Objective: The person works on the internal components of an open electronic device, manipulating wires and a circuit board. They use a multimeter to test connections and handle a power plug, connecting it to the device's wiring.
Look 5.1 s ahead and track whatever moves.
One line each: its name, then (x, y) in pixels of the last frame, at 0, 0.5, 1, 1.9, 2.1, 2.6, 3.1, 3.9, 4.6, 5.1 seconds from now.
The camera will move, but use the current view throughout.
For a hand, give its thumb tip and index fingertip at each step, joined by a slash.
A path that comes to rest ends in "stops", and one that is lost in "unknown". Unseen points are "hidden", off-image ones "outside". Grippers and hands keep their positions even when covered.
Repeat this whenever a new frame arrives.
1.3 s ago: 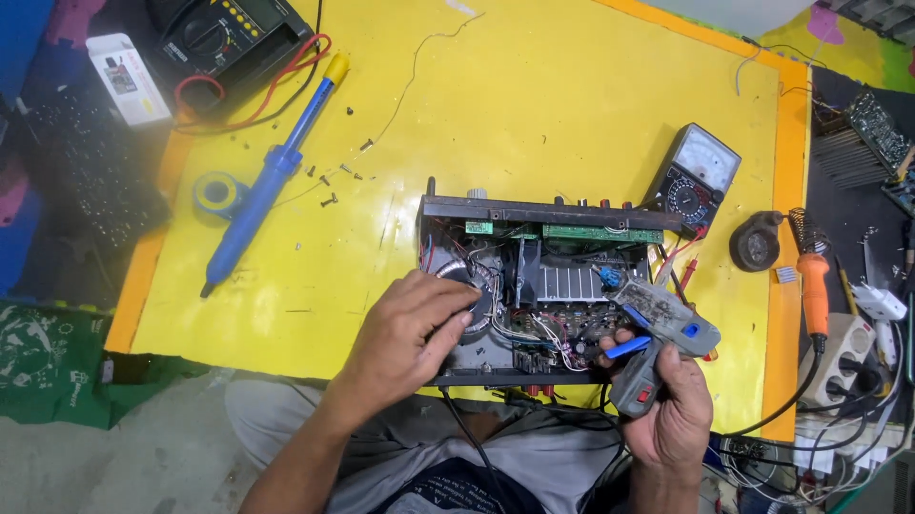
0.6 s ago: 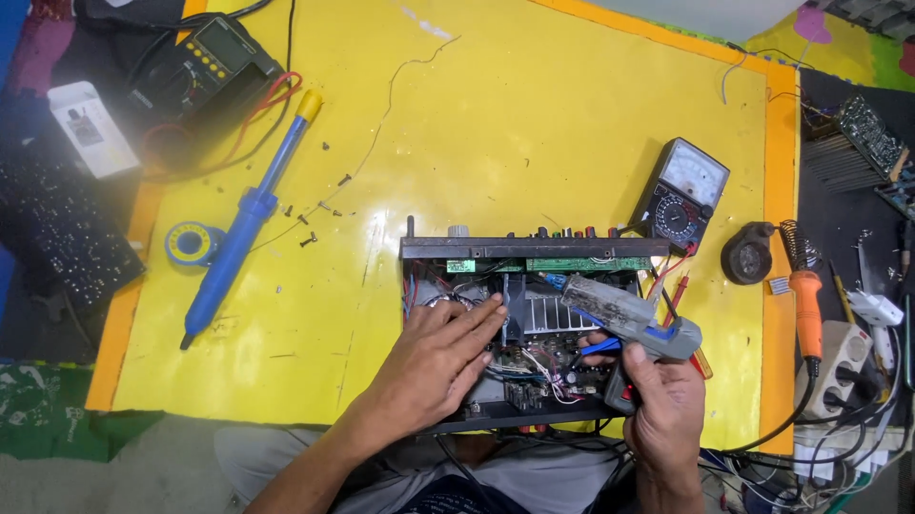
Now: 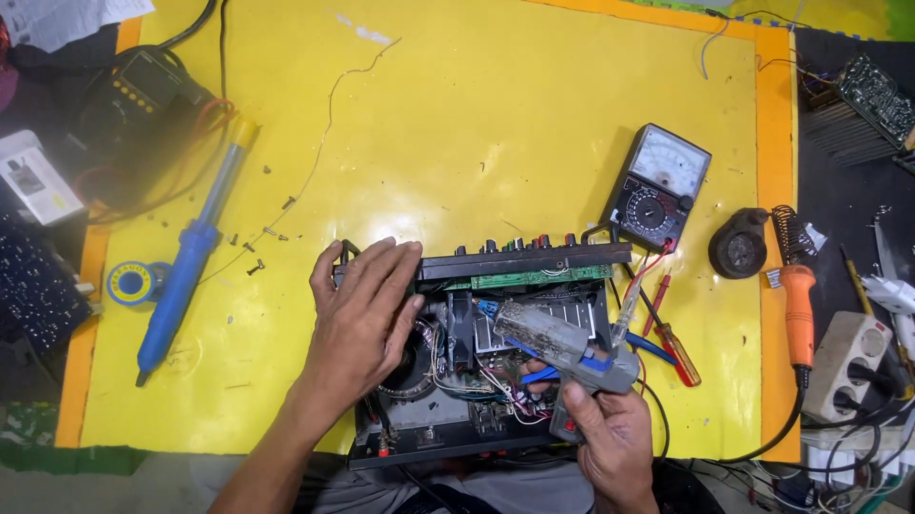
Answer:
grey hot glue gun with blue trigger: (569, 353) (571, 347) (587, 350) outside outside (859, 276) (877, 279) (841, 269) stops
left hand: (424, 299)/(419, 250) (426, 300)/(423, 253) (460, 342)/(459, 267) (161, 427)/(146, 409) (181, 429)/(166, 409) (206, 426)/(194, 407) (219, 430)/(206, 407) (309, 384)/(298, 354) (425, 308)/(439, 294) (532, 507)/(528, 475)
right hand: (566, 380)/(548, 351) (570, 375)/(550, 350) (601, 377)/(566, 349) outside outside (866, 294)/(849, 282) (833, 300)/(858, 308) (879, 324)/(903, 309) (530, 319)/(534, 322) outside

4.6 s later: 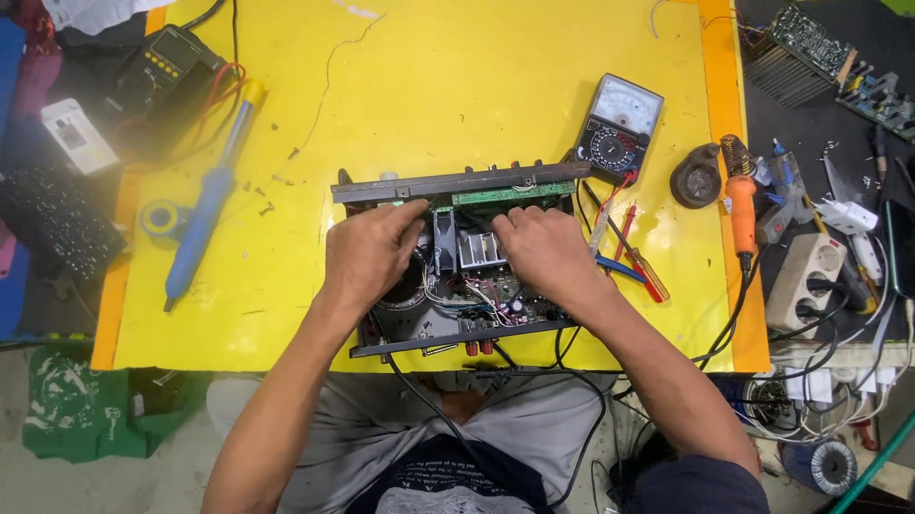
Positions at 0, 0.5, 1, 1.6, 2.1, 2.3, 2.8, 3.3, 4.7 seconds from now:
left hand: (411, 224)/(423, 211) (499, 345)/(500, 334) unknown
right hand: (505, 235)/(508, 238) (608, 311)/(589, 324) (705, 350)/(697, 372) (512, 290)/(511, 266) (483, 301)/(482, 286) (476, 308)/(473, 294) (438, 345)/(443, 307) (426, 342)/(432, 301) (696, 422)/(673, 437)

